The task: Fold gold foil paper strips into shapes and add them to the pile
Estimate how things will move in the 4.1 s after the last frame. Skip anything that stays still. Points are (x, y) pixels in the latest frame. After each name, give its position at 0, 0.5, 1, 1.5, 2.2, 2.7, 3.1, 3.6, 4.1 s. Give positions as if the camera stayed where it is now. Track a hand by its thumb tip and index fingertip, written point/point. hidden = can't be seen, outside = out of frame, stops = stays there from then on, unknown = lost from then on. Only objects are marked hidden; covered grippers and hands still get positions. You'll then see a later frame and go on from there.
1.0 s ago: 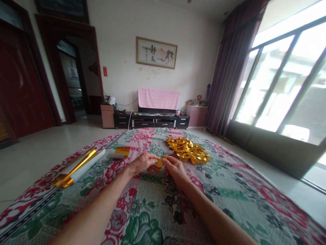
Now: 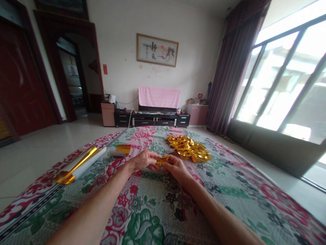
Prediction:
left hand: (159, 164)/(164, 161) (160, 162)/(162, 160) (162, 163)/(165, 158) (162, 163)/(165, 157) (160, 161)/(165, 158) (160, 158)/(164, 161) (162, 160)/(165, 159) (159, 157)/(162, 154) (160, 157)/(163, 156)
right hand: (162, 164)/(161, 159) (163, 161)/(163, 155) (163, 157)/(163, 157) (163, 157)/(162, 156) (165, 159)/(163, 155) (166, 161)/(162, 159) (168, 160)/(164, 155) (166, 158)/(162, 155) (166, 158)/(161, 155)

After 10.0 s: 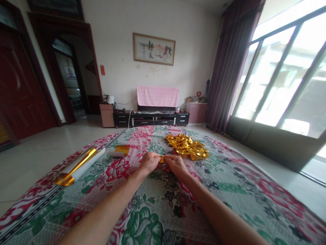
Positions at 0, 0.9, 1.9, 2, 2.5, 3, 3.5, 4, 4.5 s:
left hand: (160, 159)/(163, 158) (160, 159)/(163, 158) (160, 158)/(163, 157) (160, 158)/(163, 157) (160, 158)/(163, 157) (160, 158)/(163, 157) (161, 156)/(163, 162) (160, 154)/(162, 159) (157, 152)/(158, 158)
right hand: (165, 159)/(159, 160) (165, 159)/(159, 160) (165, 159)/(159, 159) (165, 159)/(159, 159) (165, 159)/(159, 159) (165, 159)/(159, 159) (165, 156)/(160, 160) (168, 152)/(164, 155) (167, 161)/(162, 157)

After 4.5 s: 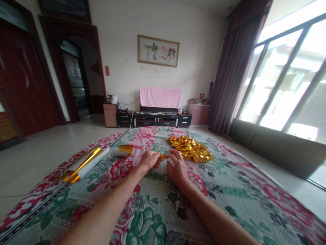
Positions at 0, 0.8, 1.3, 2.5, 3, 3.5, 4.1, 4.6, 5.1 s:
folded gold foil piece: (162, 157) (165, 157) (186, 154) (209, 159) (210, 159) (211, 158) hidden hidden hidden
left hand: (161, 153)/(161, 159) (157, 148)/(159, 156) (159, 152)/(159, 158) (206, 168)/(208, 166) (209, 169)/(211, 168) (206, 167)/(209, 166) (157, 164)/(159, 164) (147, 169)/(150, 164) (147, 169)/(149, 169)
right hand: (170, 162)/(165, 158) (173, 161)/(168, 160) (193, 154)/(188, 155) (218, 162)/(211, 160) (220, 163)/(211, 161) (218, 157)/(210, 154) (174, 169)/(168, 166) (172, 167)/(167, 167) (173, 172)/(166, 166)

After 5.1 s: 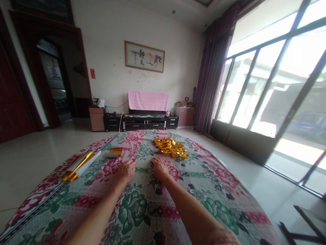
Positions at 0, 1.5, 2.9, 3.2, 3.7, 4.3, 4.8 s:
gold foil strip with white backing: (114, 152) (114, 152) (144, 158) (141, 160) stops
left hand: (134, 166)/(136, 166) (121, 160)/(124, 150) (146, 161)/(150, 162) (138, 154)/(143, 157) (140, 157)/(142, 157) stops
right hand: (155, 166)/(150, 162) (155, 167)/(152, 161) (151, 158)/(148, 156) (144, 166)/(138, 166) (143, 170)/(138, 171) (144, 165)/(140, 165) (144, 164)/(142, 162)

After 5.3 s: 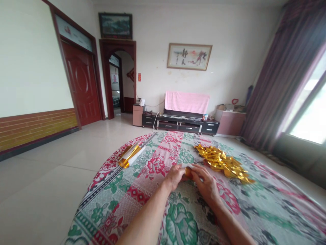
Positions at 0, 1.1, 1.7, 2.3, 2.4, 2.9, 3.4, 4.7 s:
left hand: (189, 170)/(193, 168) (183, 162)/(184, 164) (182, 161)/(182, 163) (181, 161)/(182, 164) (181, 161)/(182, 165) (181, 161)/(180, 161) (180, 161)/(180, 162) (176, 168)/(176, 165)
right hand: (193, 172)/(190, 168) (190, 165)/(187, 167) (191, 165)/(188, 166) (193, 164)/(189, 163) (194, 163)/(190, 164) (194, 163)/(190, 165) (194, 163)/(191, 164) (190, 169)/(187, 171)

